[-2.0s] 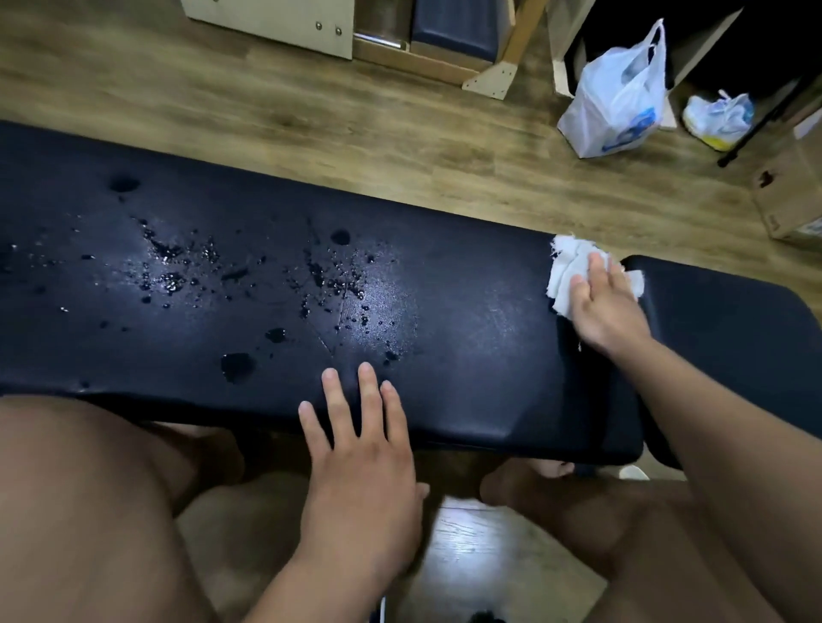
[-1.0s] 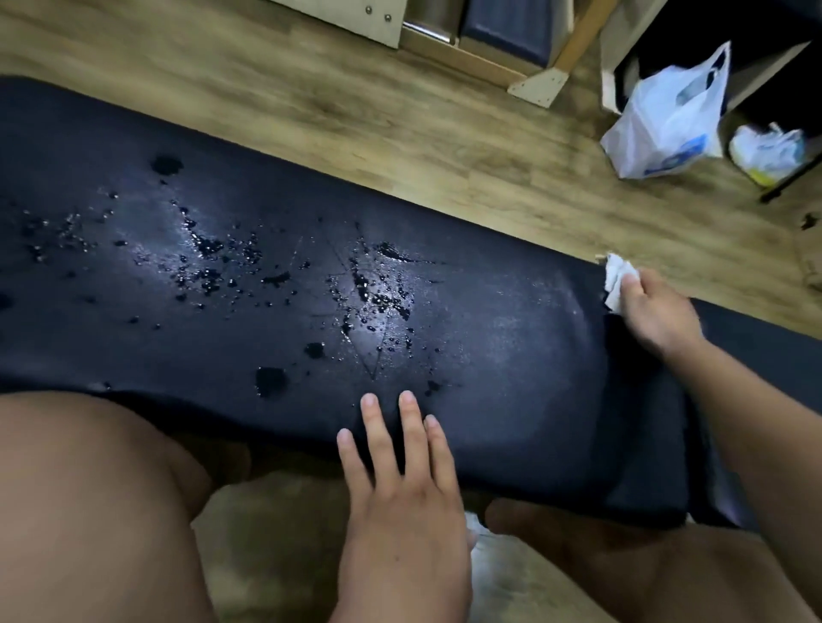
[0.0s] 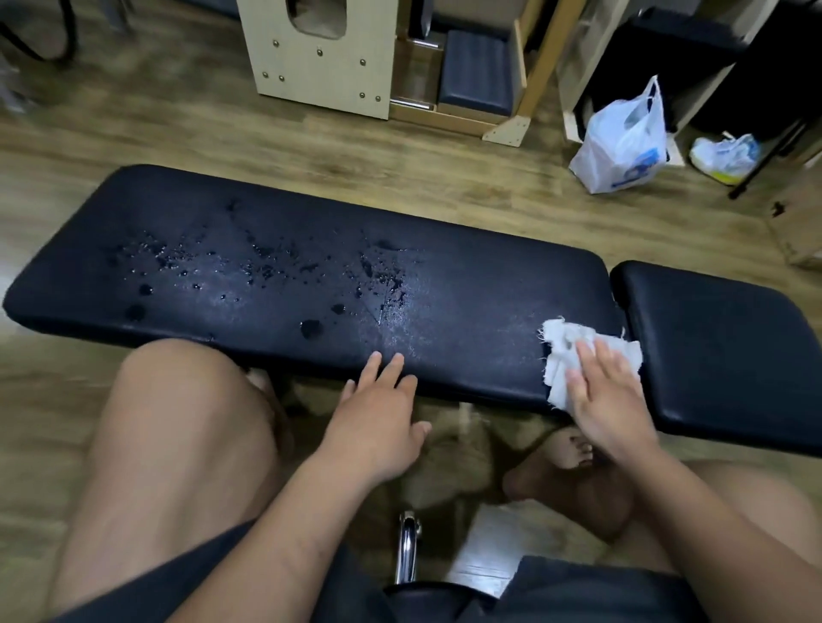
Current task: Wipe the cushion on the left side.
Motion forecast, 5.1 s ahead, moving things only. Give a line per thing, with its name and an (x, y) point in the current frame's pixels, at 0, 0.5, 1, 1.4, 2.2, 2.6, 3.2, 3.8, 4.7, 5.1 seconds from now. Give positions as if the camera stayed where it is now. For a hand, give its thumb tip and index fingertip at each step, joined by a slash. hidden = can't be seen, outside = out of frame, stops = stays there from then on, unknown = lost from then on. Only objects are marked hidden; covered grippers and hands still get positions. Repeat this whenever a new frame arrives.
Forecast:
white cleaning cloth: (584, 364) (450, 349) (448, 353) (571, 362) (447, 267) (443, 251) (440, 300) (463, 274) (465, 313) (592, 326)
left hand: (426, 414)/(410, 367) (410, 386)/(387, 343) (400, 390)/(386, 339) (422, 387)/(403, 343) (416, 411)/(400, 363) (404, 384)/(391, 355) (388, 369)/(381, 347) (420, 378)/(407, 332) (421, 387)/(414, 343) (426, 388)/(411, 333)
right hand: (573, 368)/(580, 343) (436, 379)/(429, 336) (409, 371)/(408, 330) (564, 369)/(566, 340) (415, 261)/(425, 236) (413, 263)/(422, 240) (405, 291)/(420, 263) (434, 301)/(444, 273) (446, 327)/(459, 334) (594, 322)/(602, 318)

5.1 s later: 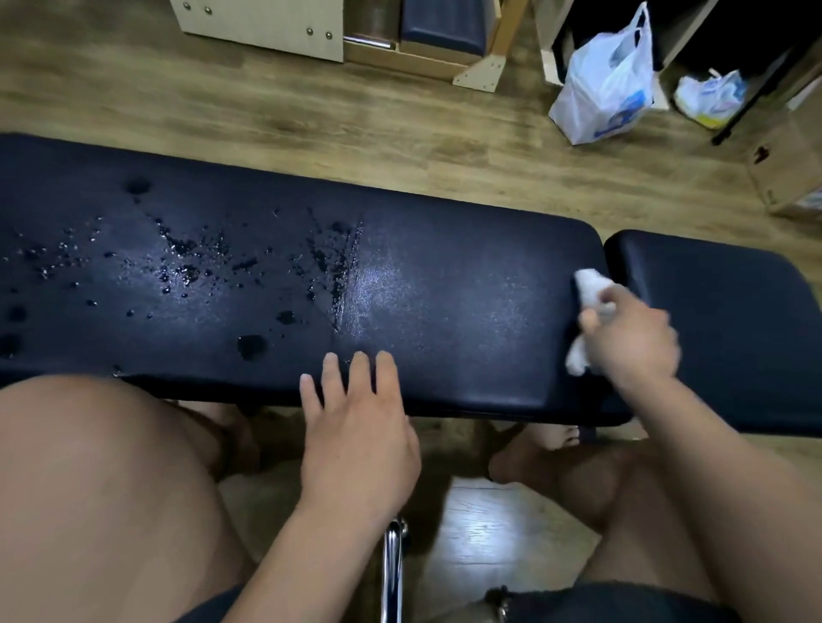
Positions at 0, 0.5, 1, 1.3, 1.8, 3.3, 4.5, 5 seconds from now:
white cleaning cloth: (591, 315) (384, 232) (543, 232) (431, 300) (470, 317) (416, 464) (398, 409) (387, 431)
left hand: (401, 414)/(378, 345) (389, 447)/(365, 384) (406, 448)/(376, 382) (439, 420)/(392, 351) (426, 385)/(392, 350) (383, 431)/(397, 422) (308, 408)/(287, 347) (378, 481)/(374, 366)
right hand: (594, 312)/(601, 304) (391, 222)/(393, 219) (541, 246)/(550, 253) (447, 318)/(454, 309) (465, 336)/(473, 331) (444, 421)/(430, 428) (486, 422)/(468, 427) (400, 503)/(383, 458)

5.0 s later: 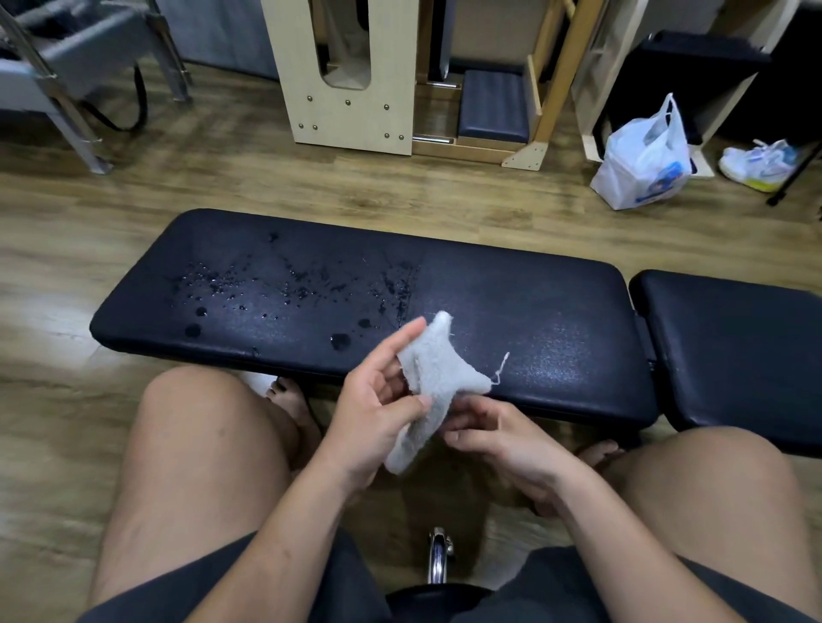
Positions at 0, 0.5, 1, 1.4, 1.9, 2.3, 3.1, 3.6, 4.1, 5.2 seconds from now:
white cleaning cloth: (434, 383) (433, 403) (444, 395) (455, 434) (490, 314) (546, 218) (551, 265) (570, 243) (469, 336) (519, 348)
left hand: (427, 407)/(426, 328) (436, 400)/(411, 336) (409, 371)/(414, 340) (423, 398)/(422, 368) (465, 267)/(458, 188) (470, 177)/(504, 134) (518, 215)/(522, 192) (485, 240)/(493, 206) (457, 296)/(491, 273) (461, 299)/(451, 297)
right hand: (442, 445)/(431, 415) (456, 390)/(457, 395) (485, 379)/(485, 373) (486, 411)/(492, 384) (564, 286)/(565, 249) (624, 207)/(622, 185) (617, 236)/(633, 174) (696, 232)/(659, 174) (486, 379)/(479, 310) (558, 300)/(562, 301)

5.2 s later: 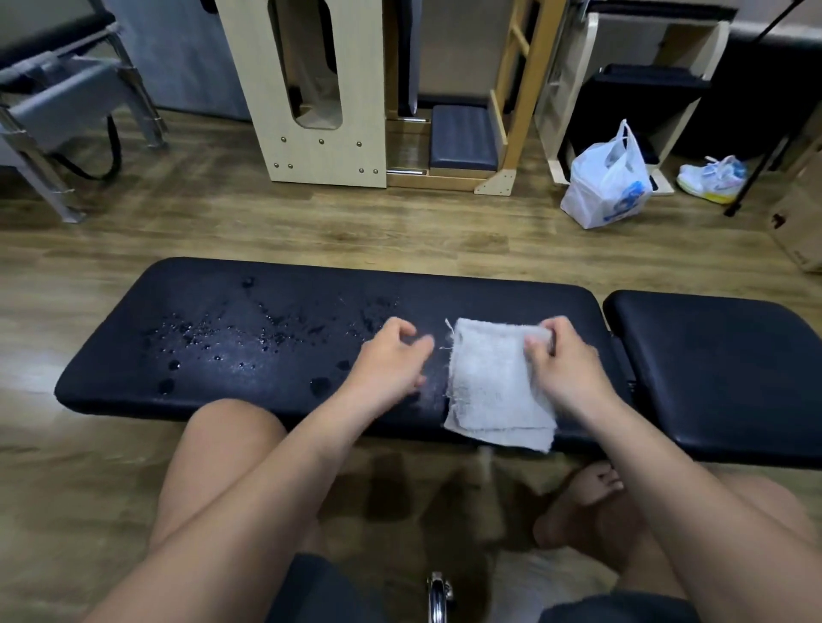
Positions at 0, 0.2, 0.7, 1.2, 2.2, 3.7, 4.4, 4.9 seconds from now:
white cleaning cloth: (500, 383) (495, 386) (436, 383) (418, 293) (406, 316) (364, 406) (377, 291) (309, 382)
left hand: (437, 341)/(428, 338) (403, 423)/(396, 397) (334, 444)/(327, 389) (330, 427)/(324, 389) (277, 418)/(303, 362) (245, 448)/(287, 383) (216, 411)/(273, 384) (229, 426)/(263, 386)
right hand: (533, 333)/(537, 333) (499, 352)/(516, 325) (400, 384)/(417, 348) (386, 296)/(399, 273) (379, 316)/(387, 292) (322, 422)/(341, 381) (344, 277)/(354, 262) (283, 390)/(308, 355)

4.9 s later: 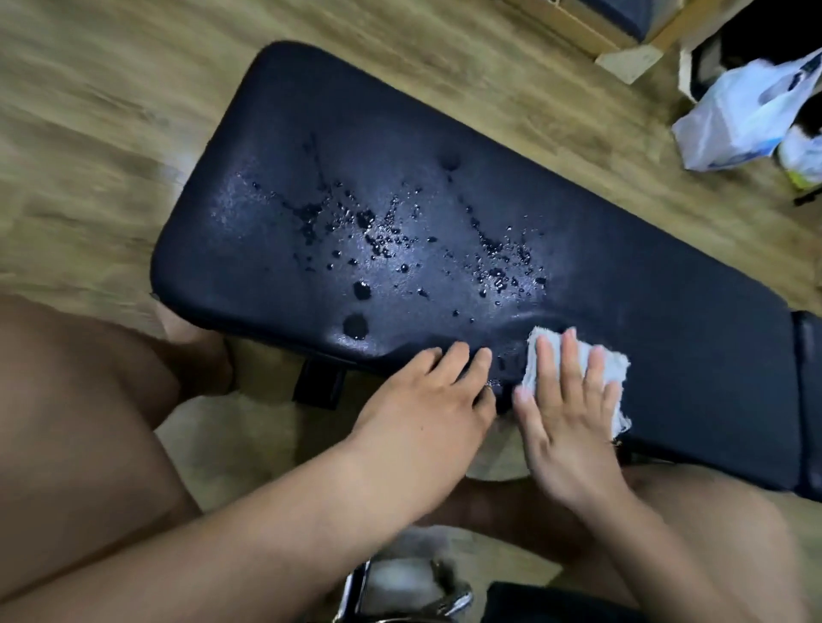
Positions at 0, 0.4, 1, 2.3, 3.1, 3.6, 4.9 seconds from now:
white cleaning cloth: (574, 382) (573, 223) (540, 315) (518, 285) (500, 223) (491, 259) (471, 187)
left hand: (463, 416)/(499, 363) (448, 422)/(476, 391) (430, 406)/(443, 361) (442, 393)/(460, 342) (444, 382)/(457, 343) (447, 380)/(463, 331) (435, 392)/(462, 332)
right hand: (529, 378)/(549, 325) (532, 185)/(549, 158) (493, 268)/(518, 229) (483, 249)/(494, 207) (460, 197)/(462, 156) (444, 223)/(439, 178) (424, 153)/(429, 112)

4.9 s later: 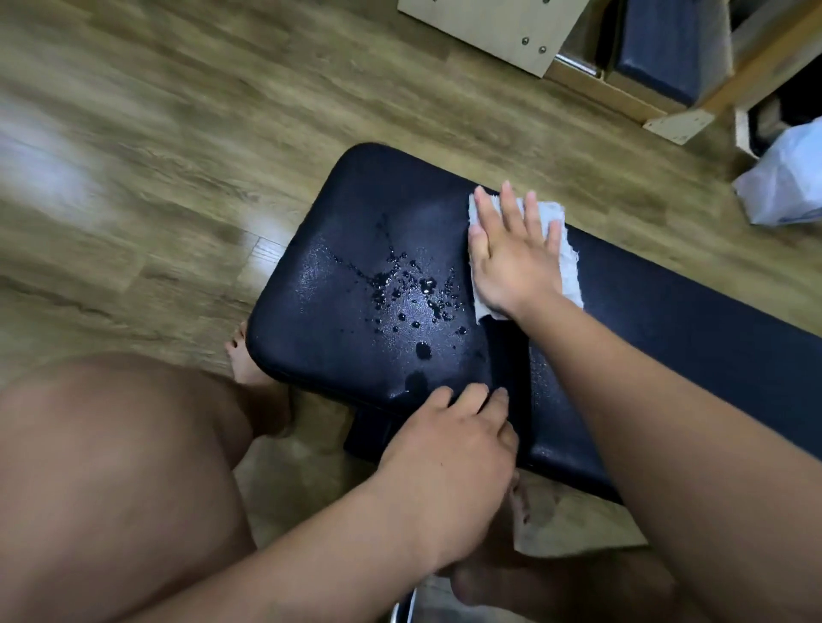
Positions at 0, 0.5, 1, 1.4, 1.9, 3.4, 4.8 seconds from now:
white cleaning cloth: (523, 257) (743, 409) (554, 376) outside (603, 403) (347, 248) (492, 285)
left hand: (490, 458)/(516, 398) (511, 459)/(520, 409) (546, 411)/(543, 382) (554, 435)/(556, 354) (521, 432)/(534, 362) (313, 292)/(297, 271) (365, 331)/(345, 289)
right hand: (479, 229)/(483, 193) (707, 370)/(720, 340) (488, 386)/(493, 322) (820, 499)/(808, 452) (558, 389)/(560, 339) (290, 246)/(306, 211) (441, 269)/(447, 228)

